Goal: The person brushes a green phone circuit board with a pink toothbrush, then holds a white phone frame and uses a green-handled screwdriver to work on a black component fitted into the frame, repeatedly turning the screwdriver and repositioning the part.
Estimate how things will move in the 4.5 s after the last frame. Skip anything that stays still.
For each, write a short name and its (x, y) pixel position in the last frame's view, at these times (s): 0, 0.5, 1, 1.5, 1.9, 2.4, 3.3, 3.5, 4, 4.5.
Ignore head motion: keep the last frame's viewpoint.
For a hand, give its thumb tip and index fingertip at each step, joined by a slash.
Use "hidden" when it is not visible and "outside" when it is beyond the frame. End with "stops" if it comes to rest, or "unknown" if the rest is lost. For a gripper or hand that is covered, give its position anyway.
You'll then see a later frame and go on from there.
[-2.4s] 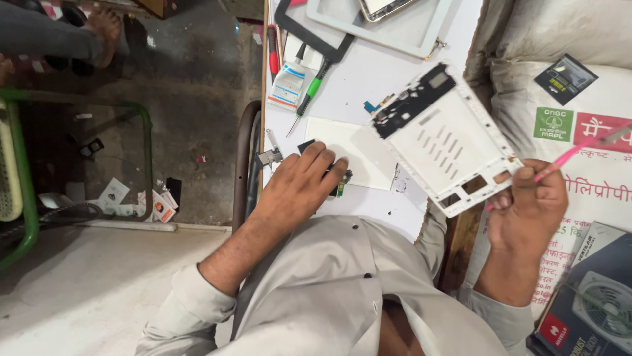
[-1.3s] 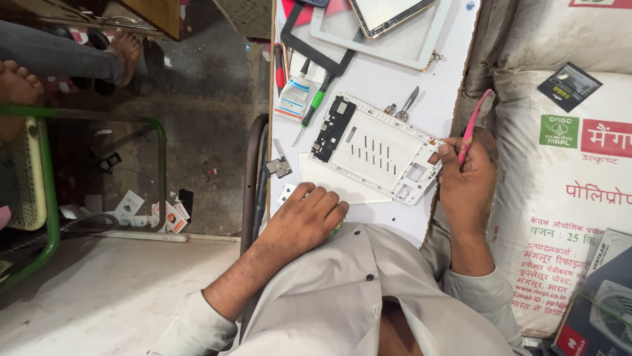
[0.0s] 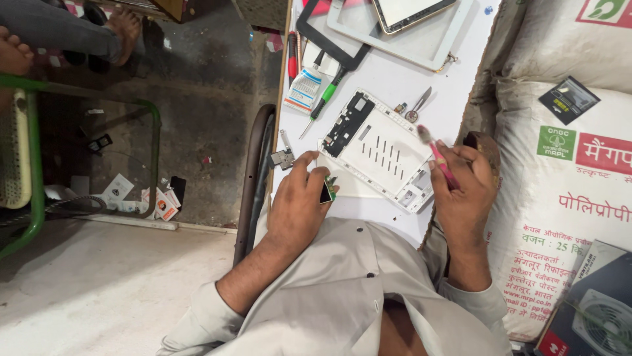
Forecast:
white phone frame with black component: (380, 151) (380, 151) (380, 151) (380, 151) (380, 151) (394, 130) (400, 139) (399, 141) (396, 147) (393, 150)
pink toothbrush: (440, 161) (379, 195) (351, 193) (361, 184) (437, 113) (423, 93) (424, 94) (420, 101) (423, 97) (410, 111)
green circuit board with screen and keypad: (326, 191) (302, 174) (311, 172) (276, 172) (293, 183) stops
left hand: (332, 193)/(324, 172) (323, 175)/(310, 159) (329, 199)/(313, 154) (321, 200)/(328, 167) (343, 183)/(358, 160) (365, 179)/(379, 151) (368, 182)/(382, 156) (368, 182)/(380, 156) (362, 184)/(374, 161) (363, 186)/(374, 163)
right hand: (433, 166)/(442, 145) (385, 197)/(391, 173) (361, 189)/(361, 166) (370, 174)/(369, 155) (427, 109)/(439, 95) (407, 101)/(425, 97) (413, 110)/(420, 103) (415, 114)/(422, 104) (419, 108)/(424, 103) (412, 122)/(413, 105)

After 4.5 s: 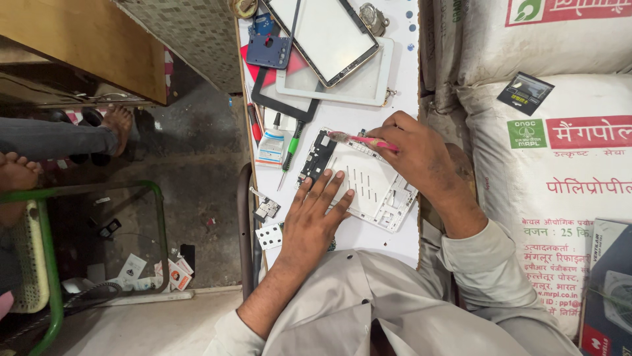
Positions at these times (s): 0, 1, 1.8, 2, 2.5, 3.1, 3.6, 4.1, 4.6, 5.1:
white phone frame with black component: (361, 180) (359, 177) (358, 166) (358, 167) (357, 161) stops
pink toothbrush: (369, 141) (421, 88) (415, 148) (406, 151) (398, 159) (361, 110) (358, 115) (370, 111) stops
green-handled screwdriver: (291, 150) (291, 150) (291, 150) (291, 150) (291, 150) (291, 150) (291, 150) (285, 144) (380, 201) (449, 176)
left hand: (347, 216)/(351, 193) (349, 213)/(349, 189) (350, 204)/(350, 179) (337, 203)/(333, 178) (278, 176)/(258, 155) (265, 166)/(247, 149) (260, 168)/(246, 168) (275, 177)/(269, 178) (344, 222)/(339, 218) (329, 201)/(311, 163)
right hand: (374, 150)/(370, 135) (415, 85)/(429, 66) (427, 169)/(428, 151) (420, 172)/(423, 153) (417, 180)/(416, 161) (389, 123)/(380, 111) (392, 129)/(384, 115) (433, 170)/(431, 163) (373, 205)/(402, 157) (430, 163)/(440, 144)

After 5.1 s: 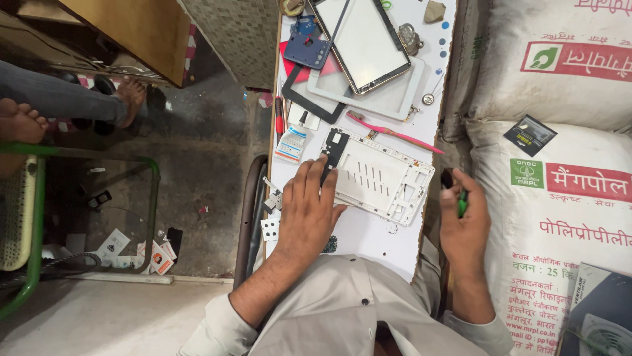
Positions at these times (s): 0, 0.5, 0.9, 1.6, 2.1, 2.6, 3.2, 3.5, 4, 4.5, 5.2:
white phone frame with black component: (377, 176) (380, 179) (393, 177) (394, 165) (398, 169) (399, 169) (398, 174) (397, 174) (399, 174) (399, 169) (406, 161)
green-handled screwdriver: (461, 203) (446, 196) (462, 187) (463, 167) (466, 158) (475, 155) (445, 181) (403, 168) (389, 175) (387, 159) (383, 145)
left hand: (343, 209)/(333, 170) (341, 203)/(328, 158) (343, 203)/(334, 156) (333, 196)/(342, 162) (333, 196)/(347, 161) (333, 196)/(347, 161) (338, 200)/(344, 168) (339, 202)/(345, 169) (339, 201)/(345, 167) (335, 188)/(346, 160) (345, 171)/(349, 131)
right hand: (444, 188)/(456, 171) (423, 187)/(434, 176) (441, 179)/(449, 167) (446, 160)/(452, 145) (449, 154)/(452, 139) (459, 150)/(462, 140) (438, 185)/(452, 167) (396, 170)/(427, 149) (386, 173)/(398, 158) (376, 158)/(387, 147) (372, 149)/(393, 129)

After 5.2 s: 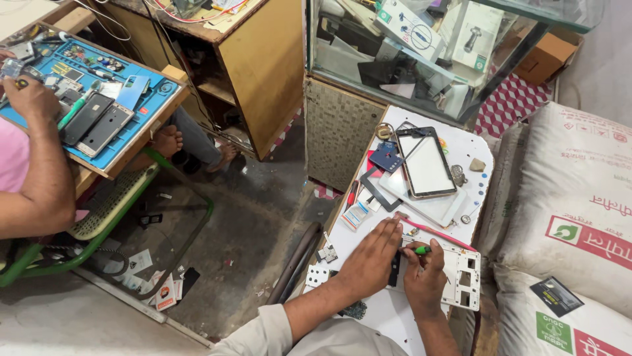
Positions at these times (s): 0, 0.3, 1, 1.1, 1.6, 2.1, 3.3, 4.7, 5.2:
green-handled screwdriver: (420, 250) (421, 251) (426, 250) (426, 250) (435, 258) (428, 258) (413, 244) (403, 250) (408, 249)
left hand: (385, 258)/(398, 226) (387, 265)/(399, 235) (388, 259)/(400, 232) (387, 260)/(399, 233) (390, 270)/(399, 238) (391, 269)/(397, 231) (392, 260)/(401, 228) stops
right hand: (410, 248)/(433, 235) (412, 250)/(436, 239) (414, 247)/(447, 233) (414, 245)/(447, 231) (420, 252)/(463, 241) (417, 258)/(448, 248) (403, 243)/(424, 232) (399, 249)/(403, 237) (403, 249)/(410, 236)

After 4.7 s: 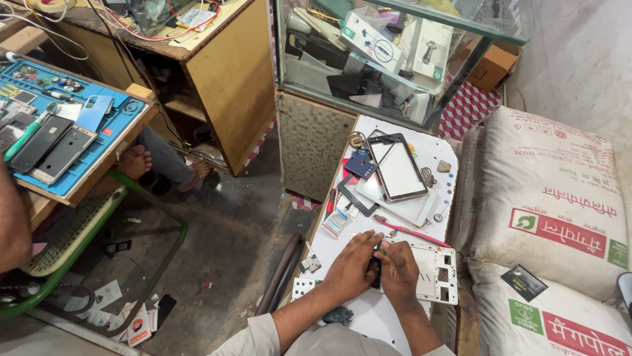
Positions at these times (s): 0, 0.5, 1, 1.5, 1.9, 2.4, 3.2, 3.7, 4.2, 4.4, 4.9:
green-handled screwdriver: (383, 252) (387, 250) (393, 251) (393, 249) (390, 258) (393, 260) (395, 260) (399, 256) (398, 255) (398, 257) (393, 260)
right hand: (379, 252)/(382, 239) (383, 251)/(389, 238) (387, 251)/(399, 241) (392, 249)/(397, 237) (392, 260)/(393, 248) (387, 262)/(399, 250) (397, 263)/(401, 251) (392, 260)/(409, 246) (395, 261)/(405, 244) (388, 260)/(407, 246) (393, 264)/(400, 252)

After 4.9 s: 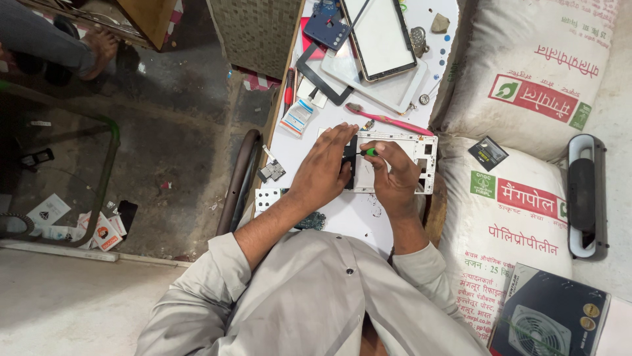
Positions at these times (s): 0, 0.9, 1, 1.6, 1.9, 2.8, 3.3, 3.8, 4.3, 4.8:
green-handled screwdriver: (369, 151) (410, 156) (416, 165) (373, 198) (369, 198) (356, 189) (353, 185) (362, 180) (359, 181) (355, 189)
left hand: (344, 166)/(353, 126) (332, 159)/(345, 120) (332, 159)/(345, 121) (341, 164)/(347, 125) (343, 165)/(349, 124) (342, 157)/(348, 121) stops
right hand: (369, 155)/(379, 143) (399, 158)/(444, 146) (405, 166)/(453, 158) (370, 201)/(396, 194) (364, 199)/(387, 193) (351, 191)/(362, 188) (357, 186)/(357, 182) (358, 181)/(370, 174) (352, 186)/(367, 174) (352, 193)/(358, 182)

